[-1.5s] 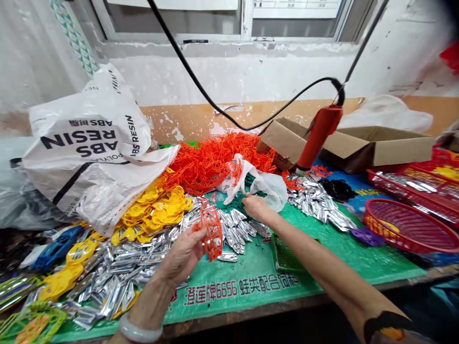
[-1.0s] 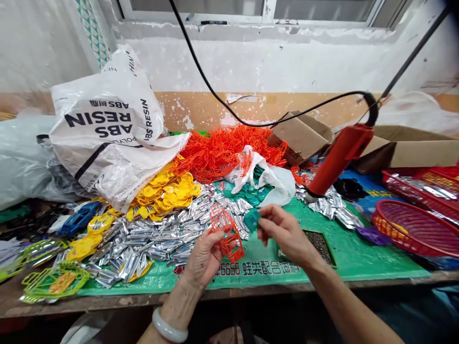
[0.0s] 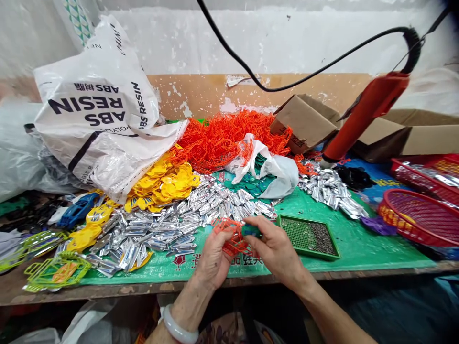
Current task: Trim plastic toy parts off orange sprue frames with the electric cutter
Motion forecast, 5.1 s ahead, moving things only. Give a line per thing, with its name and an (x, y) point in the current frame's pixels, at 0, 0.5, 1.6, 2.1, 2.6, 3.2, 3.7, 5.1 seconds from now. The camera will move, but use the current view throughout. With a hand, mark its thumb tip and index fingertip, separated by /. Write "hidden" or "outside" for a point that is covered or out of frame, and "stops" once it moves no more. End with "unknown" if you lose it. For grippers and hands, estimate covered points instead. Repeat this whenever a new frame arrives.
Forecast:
orange plastic lattice frame: (232, 239) (231, 234) (236, 233) (236, 233) (237, 235) (240, 238) (264, 255) (270, 256)
small teal plastic part: (250, 230) (247, 234) (250, 237) (253, 238) (252, 240) (251, 244) (266, 253) (271, 253)
red corded electric screwdriver: (364, 117) (364, 117) (364, 117) (364, 117) (364, 117) (364, 117) (364, 117) (363, 187)
left hand: (237, 230)/(236, 224) (241, 230)/(241, 224) (246, 232)/(245, 233) (248, 233)/(248, 233) (247, 235)/(247, 233) (259, 245)/(256, 237) (274, 256)/(268, 249) (280, 256)/(273, 250)
right hand: (248, 236)/(238, 222) (245, 240)/(235, 227) (250, 246)/(242, 225) (249, 249)/(244, 227) (248, 251)/(245, 231) (250, 259)/(243, 236) (361, 147)/(382, 126) (318, 197)/(325, 196)

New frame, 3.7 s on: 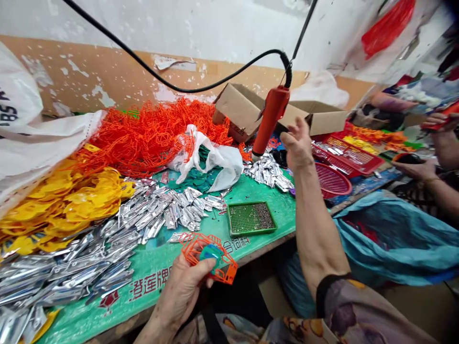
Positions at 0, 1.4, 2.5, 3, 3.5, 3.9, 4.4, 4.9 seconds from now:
orange plastic lattice frame: (209, 259) (216, 256) (219, 252) (218, 253) (218, 255) (219, 254) (218, 246) (218, 248)
small teal plastic part: (211, 255) (218, 252) (221, 246) stops
red corded electric screwdriver: (270, 121) (278, 172) (297, 181) (289, 182) (293, 192) (298, 194) (294, 175) (289, 178)
left hand: (218, 256)/(214, 250) (225, 253)/(220, 248) (229, 250)/(224, 247) (229, 249)/(225, 247) (229, 252)/(225, 252) (229, 252)/(226, 250) (228, 247)/(224, 242) (227, 244)/(223, 238)
right hand: (278, 135)/(290, 116) (252, 185)/(257, 183) (247, 214)/(259, 186) (235, 221)/(243, 190) (233, 228)/(239, 201) (237, 229)/(242, 197) (259, 189)/(265, 187) (258, 192)/(263, 191)

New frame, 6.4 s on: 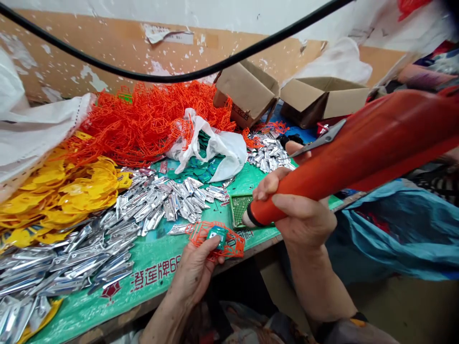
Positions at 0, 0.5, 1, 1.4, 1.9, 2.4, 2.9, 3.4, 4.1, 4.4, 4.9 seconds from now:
red corded electric screwdriver: (351, 158) (321, 169) (316, 175) (310, 182) (305, 151) (286, 158) (288, 155) (288, 155) (316, 149) (301, 163) (290, 169)
right hand: (273, 195)/(282, 185) (251, 205)/(263, 181) (246, 210)/(253, 191) (241, 216)/(246, 206) (263, 167)/(269, 167) (253, 172)/(258, 173) (255, 171)/(260, 170) (255, 169)/(261, 171) (264, 176)/(270, 173) (249, 210)/(259, 170) (240, 212)/(250, 171)

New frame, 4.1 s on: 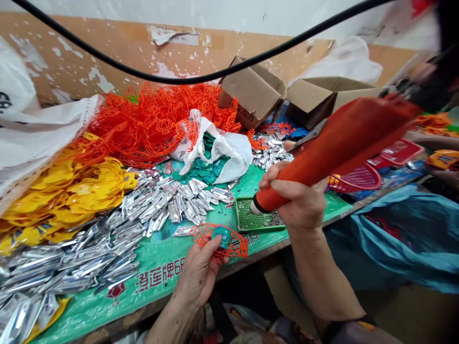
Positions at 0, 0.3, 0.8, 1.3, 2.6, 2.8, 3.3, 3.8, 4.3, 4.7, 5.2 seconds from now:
orange plastic lattice frame: (221, 241) (221, 244) (220, 245) (221, 244) (219, 244) (220, 244) (220, 244) (221, 245) (220, 246) (218, 246) (212, 258)
small teal plastic part: (222, 237) (221, 238) (221, 237) (222, 237) (218, 238) (219, 238) (219, 237) (221, 238) (221, 238) (219, 239) (216, 249)
red corded electric screwdriver: (331, 153) (307, 176) (286, 183) (288, 187) (301, 187) (297, 185) (290, 187) (292, 190) (293, 200) (293, 205) (351, 157)
left hand: (223, 234)/(221, 230) (224, 234)/(223, 233) (223, 236)/(223, 232) (228, 243)/(224, 235) (226, 248)/(219, 240) (226, 248)/(219, 240) (228, 247)/(220, 239) (220, 240)/(219, 235) (223, 239)/(221, 232) (220, 240)/(216, 235) (211, 248)/(214, 241)
right hand: (273, 180)/(280, 177) (261, 217)/(271, 175) (250, 219)/(261, 175) (249, 220)/(257, 181) (262, 217)/(270, 184) (259, 217)/(269, 187) (258, 219)/(269, 190) (254, 225)/(267, 187) (241, 231)/(256, 199) (239, 236)/(253, 190) (276, 192)/(281, 186)

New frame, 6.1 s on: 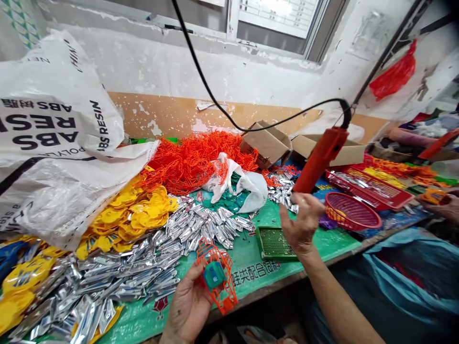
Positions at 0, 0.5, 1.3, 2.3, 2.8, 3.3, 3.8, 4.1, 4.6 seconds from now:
orange plastic lattice frame: (217, 277) (223, 277) (214, 261) (224, 268) (223, 273) (224, 265) (224, 263) (221, 253) (229, 255)
small teal plastic part: (214, 275) (217, 277) (211, 262) (222, 262) (224, 263) (226, 264) (227, 265) hidden hidden
small silver toy part: hidden hidden (233, 246) (227, 262) (230, 265) (226, 254) (240, 256) (242, 257) (236, 262)
left hand: (206, 263)/(206, 254) (216, 258)/(215, 252) (206, 247)/(204, 246) (215, 247)/(218, 252) (223, 256)/(221, 255) (230, 256)/(219, 237) (215, 248)/(211, 240) (218, 249)/(212, 245) (241, 272)/(238, 243)
right hand: (281, 205)/(288, 192) (254, 216)/(255, 211) (244, 248)/(240, 249) (231, 257)/(235, 263) (232, 267)/(230, 261) (229, 257)/(229, 256) (239, 258)/(244, 261) (245, 257)/(245, 258) (242, 260)/(240, 266)

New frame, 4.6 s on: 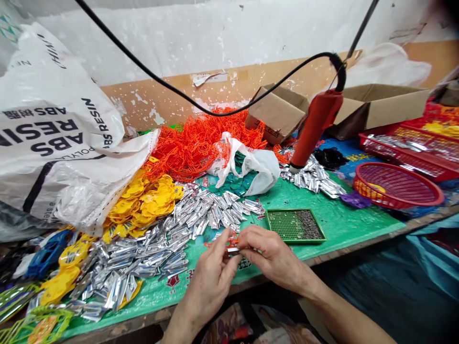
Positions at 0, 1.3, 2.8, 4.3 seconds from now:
orange plastic lattice frame: (226, 244) (236, 247) (241, 246) (241, 265)
small silver toy part: (233, 250) (247, 257) (241, 257) (241, 255)
left hand: (239, 261)/(236, 231) (232, 273)/(247, 264) (230, 272)/(239, 274) (245, 256)/(252, 256)
right hand: (240, 248)/(237, 255) (253, 267)/(252, 270) (255, 264)/(247, 262) unknown

